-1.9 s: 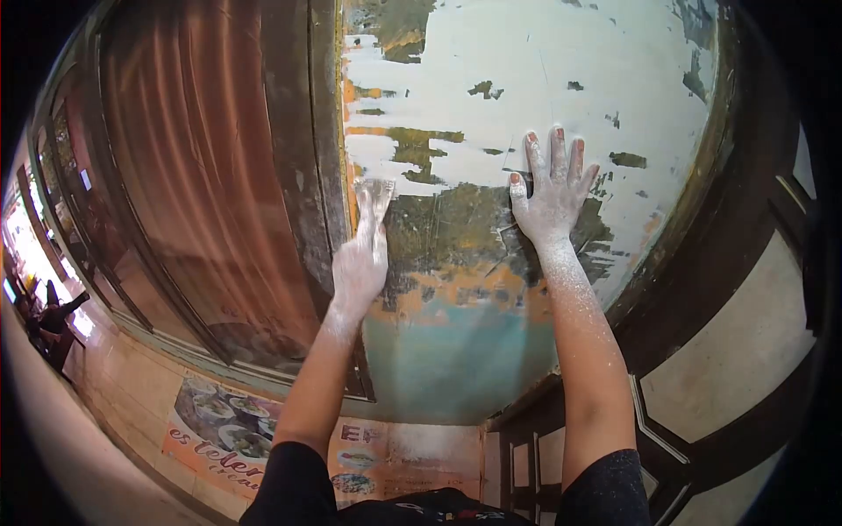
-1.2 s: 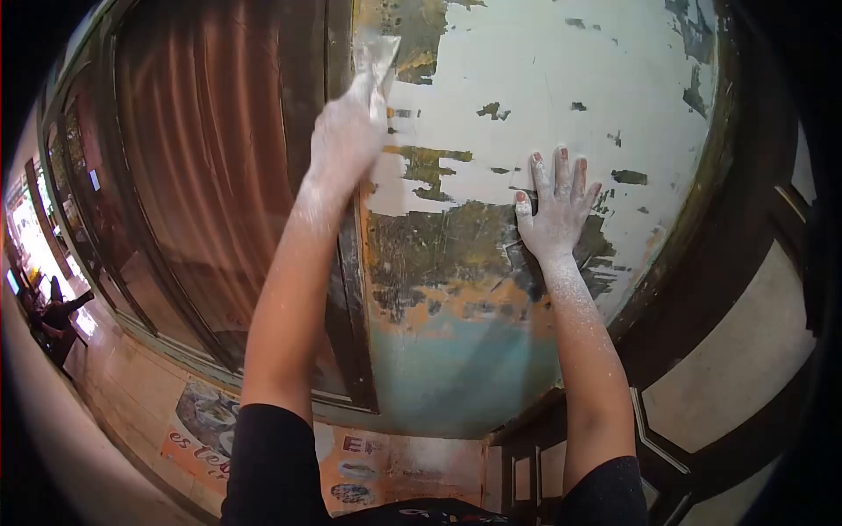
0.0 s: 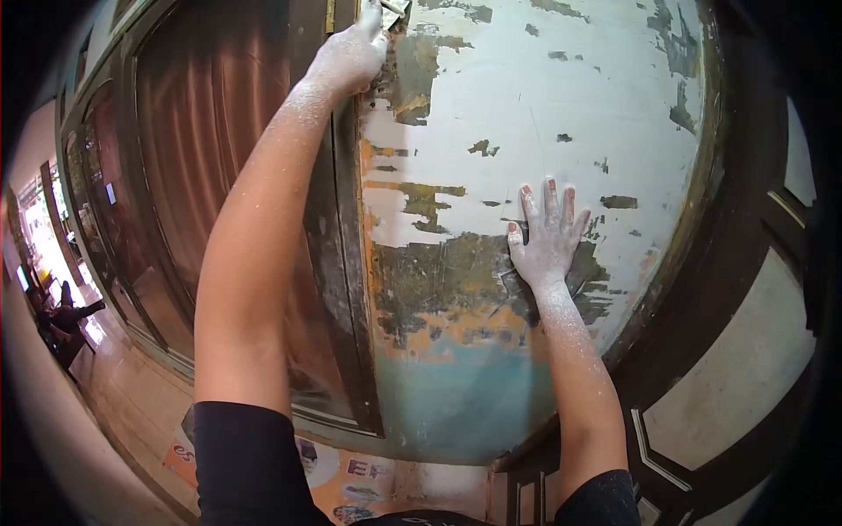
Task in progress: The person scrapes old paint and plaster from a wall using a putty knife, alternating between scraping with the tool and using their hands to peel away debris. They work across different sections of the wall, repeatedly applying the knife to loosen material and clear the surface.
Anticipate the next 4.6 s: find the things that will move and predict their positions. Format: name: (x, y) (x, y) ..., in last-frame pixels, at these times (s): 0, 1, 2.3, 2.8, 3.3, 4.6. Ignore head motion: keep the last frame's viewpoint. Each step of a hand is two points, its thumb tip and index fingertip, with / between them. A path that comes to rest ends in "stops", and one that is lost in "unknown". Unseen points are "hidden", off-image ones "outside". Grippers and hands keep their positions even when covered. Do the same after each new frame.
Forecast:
putty knife with yellow handle: (391, 12) hidden (386, 66) (383, 60) (374, 9) (399, 85)
left hand: (381, 37)/(376, 9) outside (384, 91)/(371, 55) (383, 84)/(368, 52) (373, 27)/(360, 5) (397, 112)/(381, 70)

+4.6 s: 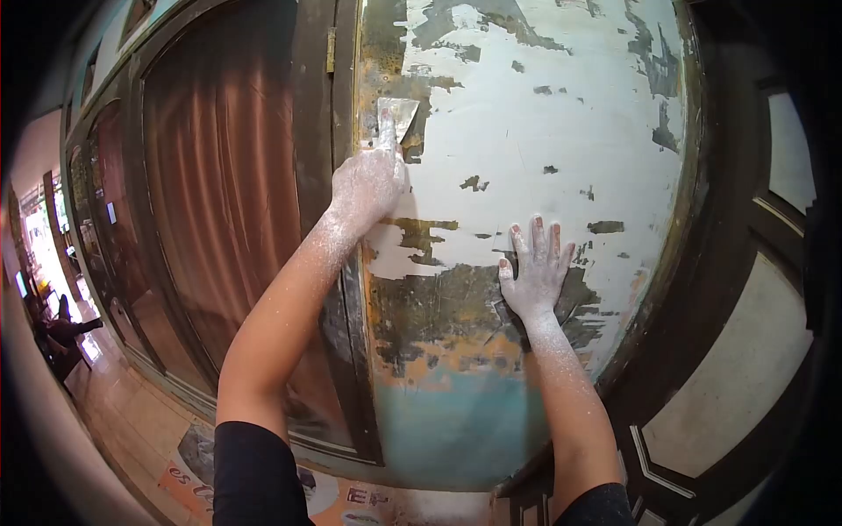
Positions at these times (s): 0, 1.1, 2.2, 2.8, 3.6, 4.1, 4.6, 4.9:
putty knife with yellow handle: (395, 125) (411, 37) (421, 39) (477, 132) (581, 184) (541, 138) (514, 49) (479, 5)
left hand: (393, 151)/(378, 110) (411, 57)/(396, 33) (420, 58)/(403, 31) (481, 159)/(462, 122) (482, 206)/(482, 158) (454, 162)/(458, 117) (424, 79)/(416, 37) (420, 69)/(414, 29)

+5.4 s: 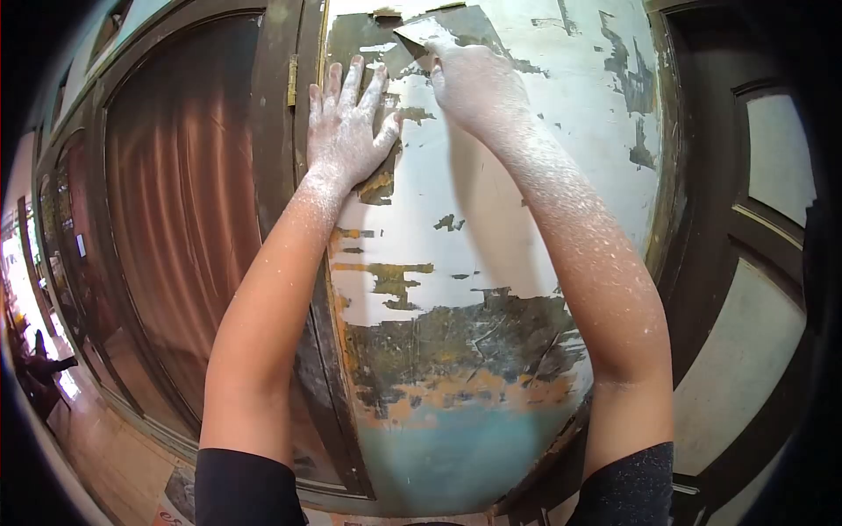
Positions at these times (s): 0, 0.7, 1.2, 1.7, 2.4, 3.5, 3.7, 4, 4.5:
putty knife with yellow handle: (421, 39) (410, 37) (452, 33) (456, 33) (414, 34) (462, 31) (465, 35) hidden hidden
left hand: (393, 113)/(382, 66) (395, 129)/(381, 79) (404, 120)/(383, 69) (414, 120)/(389, 69) (412, 120)/(389, 71) (411, 120)/(389, 72) (412, 122)/(390, 73) (408, 120)/(388, 70) (405, 127)/(385, 76)
right hand: (452, 72)/(441, 63) (439, 71)/(431, 57) (475, 57)/(480, 65) (471, 48)/(476, 54) (436, 54)/(427, 42) (477, 40)/(481, 45) (481, 43)/(489, 53) (503, 46)/(511, 56) (513, 72)/(521, 68)

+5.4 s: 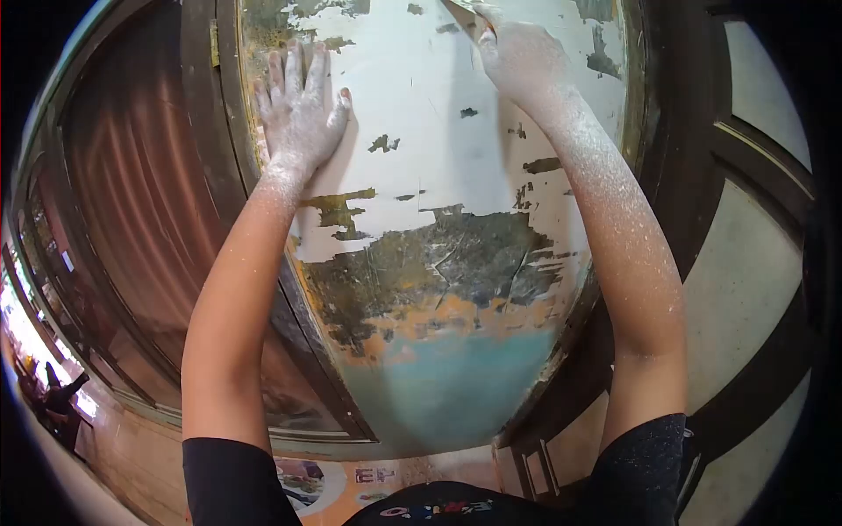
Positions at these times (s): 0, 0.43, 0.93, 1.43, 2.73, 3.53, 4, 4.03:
putty knife with yellow handle: (466, 18) (466, 7) outside outside hidden outside hidden hidden
left hand: (339, 87)/(319, 43) (389, 97)/(376, 47) unknown
right hand: (486, 46)/(495, 53) (484, 0)/(492, 8) outside/(486, 4) (477, 0)/(483, 7) outside outside outside outside

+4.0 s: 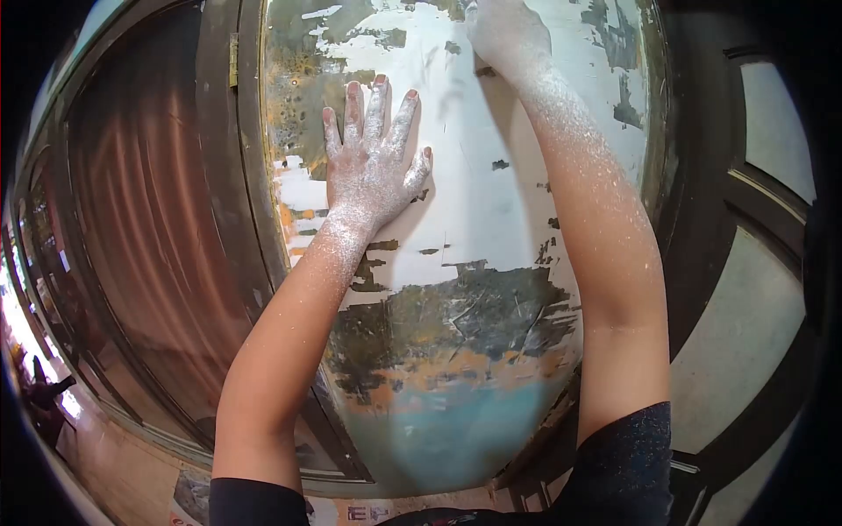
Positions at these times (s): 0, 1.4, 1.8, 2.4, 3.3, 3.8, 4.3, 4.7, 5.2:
putty knife with yellow handle: hidden (514, 295) (518, 277) (534, 301) (575, 39) (558, 27) outside outside outside
right hand: (476, 18)/(480, 26) (509, 328)/(518, 293) (514, 321)/(523, 286) (530, 334)/(541, 301) (589, 26)/(585, 14) (570, 57)/(566, 36) outside (521, 18)/(518, 0) outside

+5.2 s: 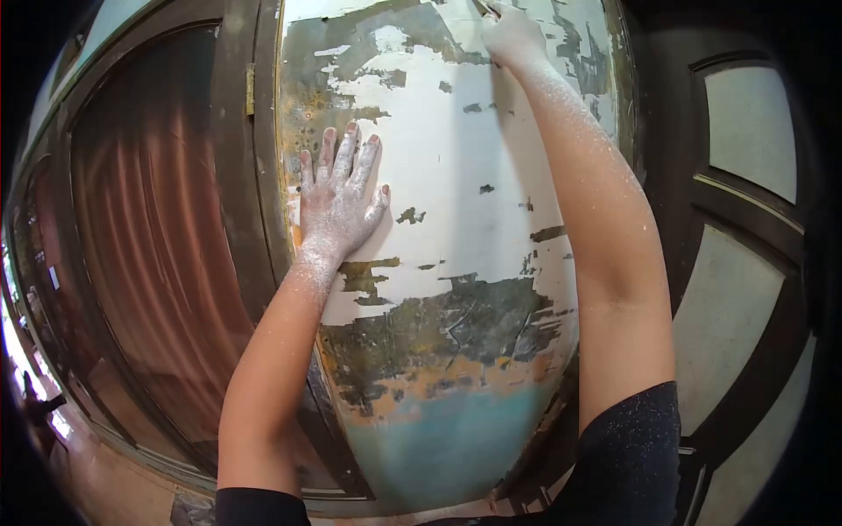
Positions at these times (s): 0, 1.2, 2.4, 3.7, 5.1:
putty knife with yellow handle: (483, 9) (526, 350) (530, 339) (532, 330) (542, 330)
left hand: (376, 186)/(372, 136) (435, 345)/(448, 313) unknown
right hand: (483, 17)/(486, 9) (529, 378)/(531, 357) (530, 342)/(517, 368) (533, 337)/(519, 361) (542, 336)/(534, 362)

